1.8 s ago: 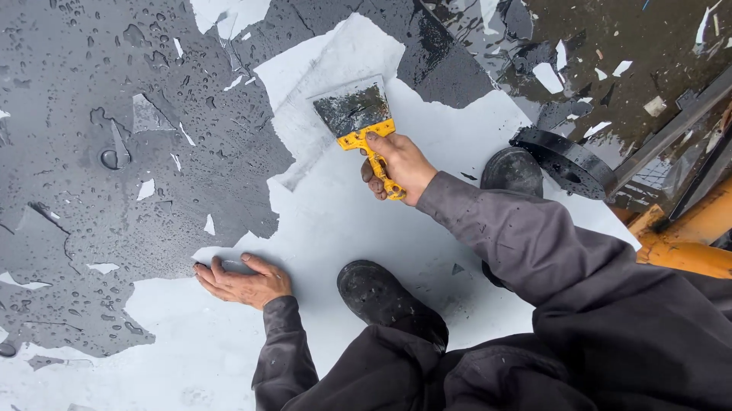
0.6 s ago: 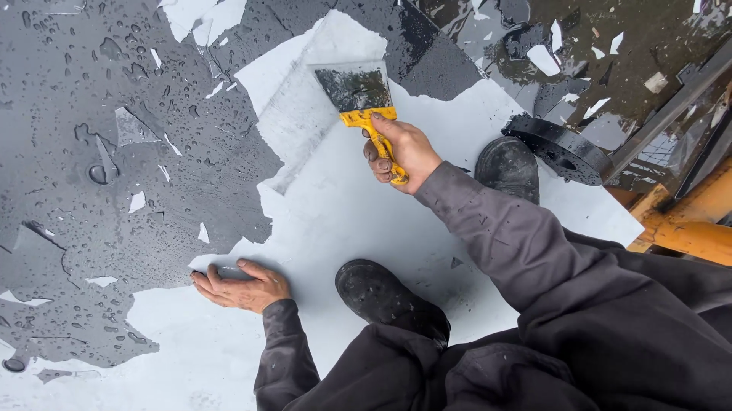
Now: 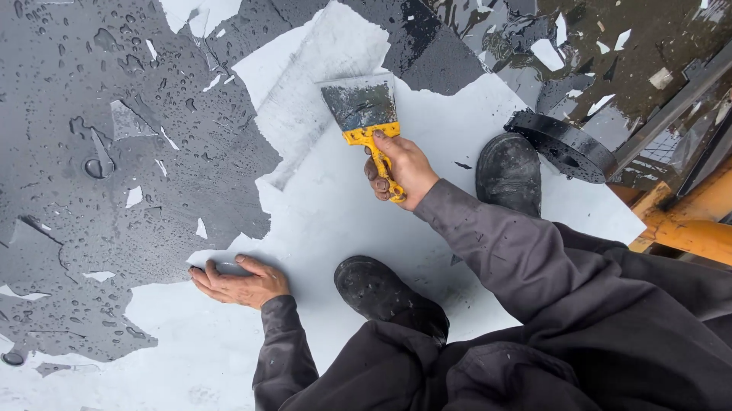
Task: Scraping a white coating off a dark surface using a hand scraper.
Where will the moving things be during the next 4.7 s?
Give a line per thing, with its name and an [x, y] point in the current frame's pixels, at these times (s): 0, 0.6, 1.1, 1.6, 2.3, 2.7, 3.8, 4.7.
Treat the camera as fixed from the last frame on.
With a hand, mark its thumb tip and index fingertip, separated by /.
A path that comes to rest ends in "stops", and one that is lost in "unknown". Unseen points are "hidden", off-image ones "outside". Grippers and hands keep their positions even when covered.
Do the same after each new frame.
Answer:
yellow-handled metal scraper: [369, 130] [400, 91] [347, 173] [296, 148] [226, 114] [251, 131] [309, 93] [336, 90]
left hand: [238, 253]/[207, 259] [233, 251]/[204, 258] [240, 246]/[209, 251] [244, 249]/[212, 253] [244, 249]/[211, 252] [248, 249]/[214, 252] [243, 241]/[210, 245] [239, 243]/[209, 246]
right hand: [378, 131]/[373, 148] [399, 105]/[390, 121] [353, 180]/[356, 191] unknown

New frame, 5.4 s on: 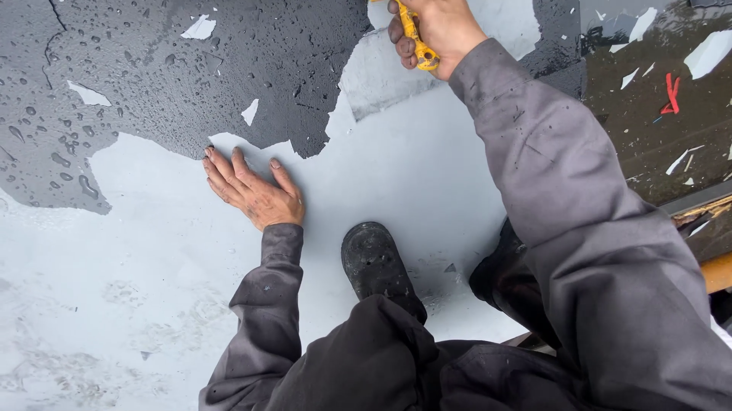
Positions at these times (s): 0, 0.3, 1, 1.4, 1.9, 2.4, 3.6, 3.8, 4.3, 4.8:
yellow-handled metal scraper: [406, 16] [420, 24] [453, 43] [422, 18] outside [398, 23] [296, 87] [438, 22] [351, 51] [428, 3]
left hand: [270, 160]/[233, 149] [278, 165]/[242, 151] [275, 158]/[237, 143] [277, 156]/[241, 142] [281, 155]/[241, 145] [281, 159]/[243, 149] [289, 159]/[254, 146] [290, 160]/[255, 145] [290, 156]/[248, 147] [290, 159]/[254, 148]
right hand: outside/[398, 11] outside [458, 48]/[467, 72] [428, 21]/[443, 39] [415, 3]/[428, 15] [404, 30]/[421, 46] [322, 104]/[325, 111] [451, 48]/[447, 46] [365, 69]/[370, 74] [441, 23]/[443, 28]

